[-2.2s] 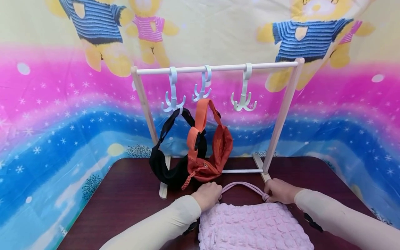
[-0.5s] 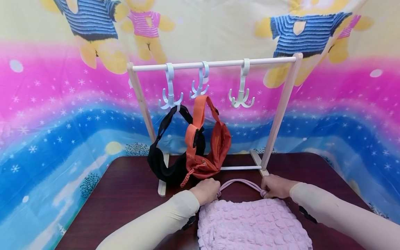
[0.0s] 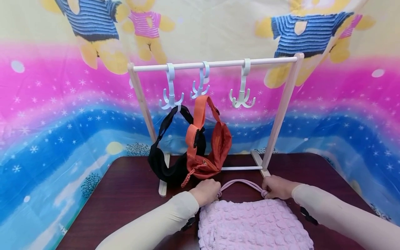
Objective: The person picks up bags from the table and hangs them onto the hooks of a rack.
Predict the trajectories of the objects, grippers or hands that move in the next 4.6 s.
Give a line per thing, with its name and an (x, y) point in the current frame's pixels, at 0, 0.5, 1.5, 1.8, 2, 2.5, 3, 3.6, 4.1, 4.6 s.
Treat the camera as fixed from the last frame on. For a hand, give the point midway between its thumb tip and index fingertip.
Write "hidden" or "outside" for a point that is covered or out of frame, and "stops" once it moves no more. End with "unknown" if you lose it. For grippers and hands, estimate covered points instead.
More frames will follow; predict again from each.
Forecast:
pink quilted handbag: (252, 224) (253, 223) (253, 222) (253, 223) (253, 223) (253, 222) (254, 221) (252, 220) (252, 217) (252, 215)
left hand: (219, 197) (219, 197) (218, 196) (218, 195) (217, 195) (217, 194) (216, 192) (216, 187) (215, 184) (215, 180)
right hand: (269, 199) (268, 199) (272, 197) (272, 197) (273, 196) (275, 193) (274, 192) (274, 187) (274, 182) (275, 177)

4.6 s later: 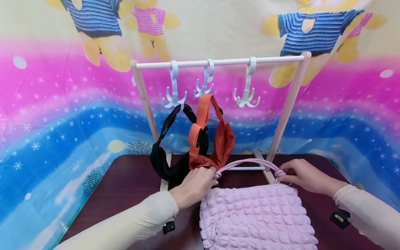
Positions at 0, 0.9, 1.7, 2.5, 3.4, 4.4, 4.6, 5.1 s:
pink quilted handbag: (254, 216) (253, 212) (251, 207) (249, 202) (247, 197) (246, 191) (245, 188) (244, 185)
left hand: (217, 181) (217, 175) (217, 170) (217, 167) (217, 163) (217, 159) stops
right hand: (279, 178) (280, 171) (281, 166) (280, 162) (280, 160) (279, 154) stops

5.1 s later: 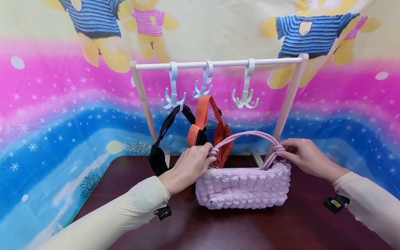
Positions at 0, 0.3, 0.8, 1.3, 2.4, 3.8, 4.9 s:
pink quilted handbag: (243, 185) (243, 184) (243, 183) (242, 182) (243, 178) (241, 172) (241, 172)
left hand: (217, 157) (217, 156) (218, 156) (218, 155) (219, 149) (218, 141) (218, 138)
right hand: (278, 153) (278, 153) (278, 152) (277, 151) (278, 146) (277, 139) (277, 138)

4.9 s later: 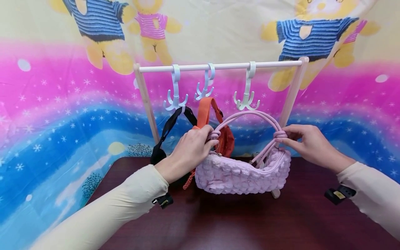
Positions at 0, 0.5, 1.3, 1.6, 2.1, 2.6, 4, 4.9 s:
pink quilted handbag: (242, 173) (242, 171) (240, 167) (239, 166) (238, 165) stops
left hand: (219, 139) (219, 138) (216, 131) (216, 129) stops
right hand: (278, 140) (279, 139) (277, 134) (276, 133) (274, 132) (271, 130) (265, 131) (265, 133)

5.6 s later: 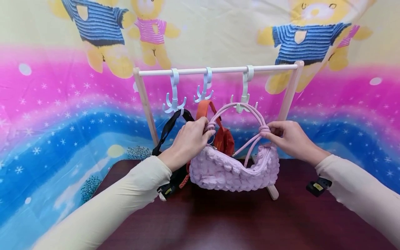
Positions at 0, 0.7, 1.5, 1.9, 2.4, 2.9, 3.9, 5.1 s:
pink quilted handbag: (234, 168) (234, 169) (234, 171) (235, 171) (235, 172) (234, 173) (235, 176) (234, 177)
left hand: (214, 131) (215, 133) (215, 134) (215, 135) (215, 137) (215, 139) (218, 142) (221, 145)
right hand: (263, 135) (263, 136) (264, 138) (263, 138) (263, 138) (262, 140) (261, 143) (256, 146)

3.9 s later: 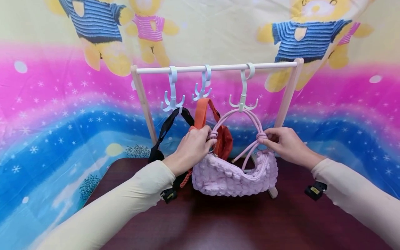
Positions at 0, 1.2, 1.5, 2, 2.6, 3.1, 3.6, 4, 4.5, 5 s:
left hand: (217, 141) (220, 144) (221, 144) (221, 146) (221, 148) (221, 148) (220, 148) stops

